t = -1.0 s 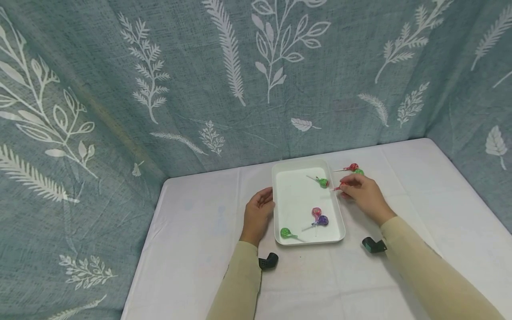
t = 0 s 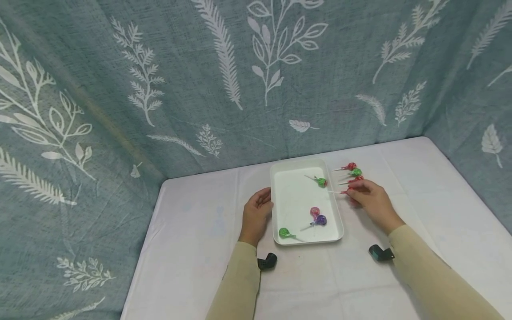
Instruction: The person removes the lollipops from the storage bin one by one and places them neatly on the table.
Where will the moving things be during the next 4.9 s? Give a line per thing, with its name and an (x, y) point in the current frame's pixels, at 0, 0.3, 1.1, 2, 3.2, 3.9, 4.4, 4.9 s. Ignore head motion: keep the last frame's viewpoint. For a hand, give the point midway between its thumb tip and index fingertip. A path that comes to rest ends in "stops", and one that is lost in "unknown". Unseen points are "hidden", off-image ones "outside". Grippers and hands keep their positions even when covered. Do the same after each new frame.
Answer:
red lollipop: (348, 191) (353, 193) (367, 200) (366, 188) (368, 202) stops
right hand: (335, 188) (339, 188) (353, 192) (352, 185) (357, 185) (345, 180) (329, 179) (309, 182)

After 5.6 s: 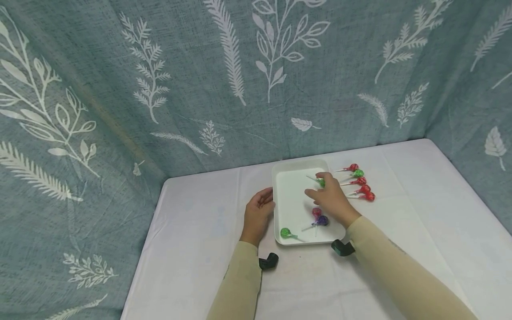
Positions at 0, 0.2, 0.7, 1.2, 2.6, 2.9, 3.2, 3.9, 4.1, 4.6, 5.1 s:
green lollipop: (322, 182) (322, 183) (306, 194) (309, 193) (321, 184) (333, 188) (343, 192) (356, 194) (361, 194) (373, 197) (372, 201)
right hand: (300, 181) (301, 182) (291, 197) (293, 194) (311, 181) (322, 184) (331, 188) (346, 189) (351, 189) (363, 193) (362, 196)

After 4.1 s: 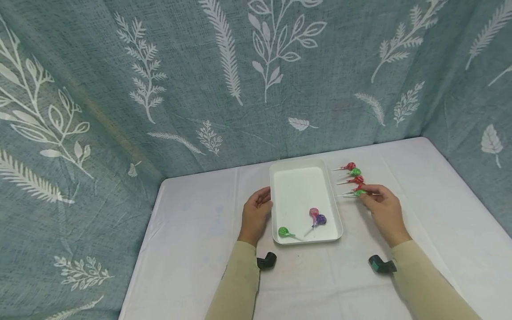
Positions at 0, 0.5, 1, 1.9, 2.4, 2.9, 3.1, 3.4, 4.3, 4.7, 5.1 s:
green lollipop: (358, 193) (370, 196) (369, 200) (367, 203) (367, 203) (367, 202) (367, 202) (369, 198) stops
right hand: (348, 189) (360, 192) (359, 195) (357, 197) (358, 198) (359, 197) (359, 197) (361, 195) (357, 191) (342, 191) (328, 190)

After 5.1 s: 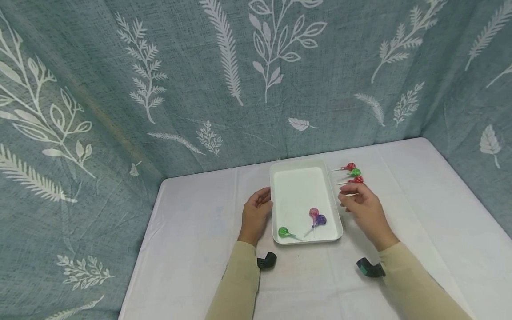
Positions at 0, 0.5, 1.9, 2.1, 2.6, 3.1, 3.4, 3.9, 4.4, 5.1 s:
pink lollipop: (314, 213) (314, 213) (309, 208) (307, 210) (308, 206) (309, 204) (311, 202) (319, 199) (332, 199) (344, 199)
right hand: (327, 190) (313, 191) (295, 208) (294, 209) (295, 203) (297, 201) (299, 199) (307, 197) (319, 197) (331, 195)

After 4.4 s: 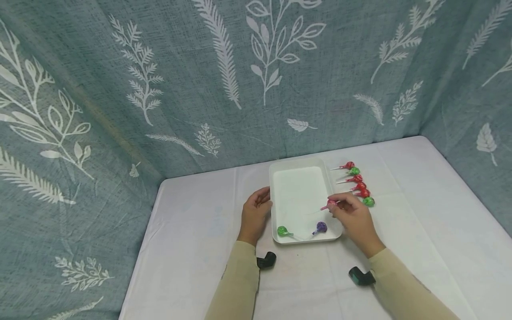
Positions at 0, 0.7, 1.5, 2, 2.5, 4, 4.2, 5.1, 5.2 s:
pink lollipop: (330, 204) (342, 204) (363, 203) (371, 205) (371, 208) (369, 196) (370, 195) (373, 202) (373, 202)
right hand: (316, 202) (329, 200) (349, 199) (356, 199) (357, 201) (359, 192) stops

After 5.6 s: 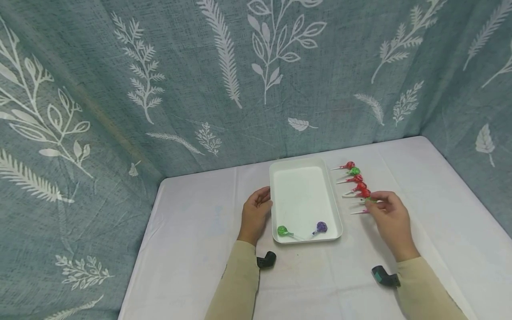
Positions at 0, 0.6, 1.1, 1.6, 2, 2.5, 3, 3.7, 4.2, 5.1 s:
green lollipop: (283, 231) (283, 231) (283, 231) (283, 231) (283, 231) (281, 231) (284, 233) (290, 224) (290, 225) (300, 213)
right hand: (355, 197) (331, 200) (310, 204) (288, 213) (273, 222) (268, 224) (268, 231) (269, 223) (272, 223) (281, 211)

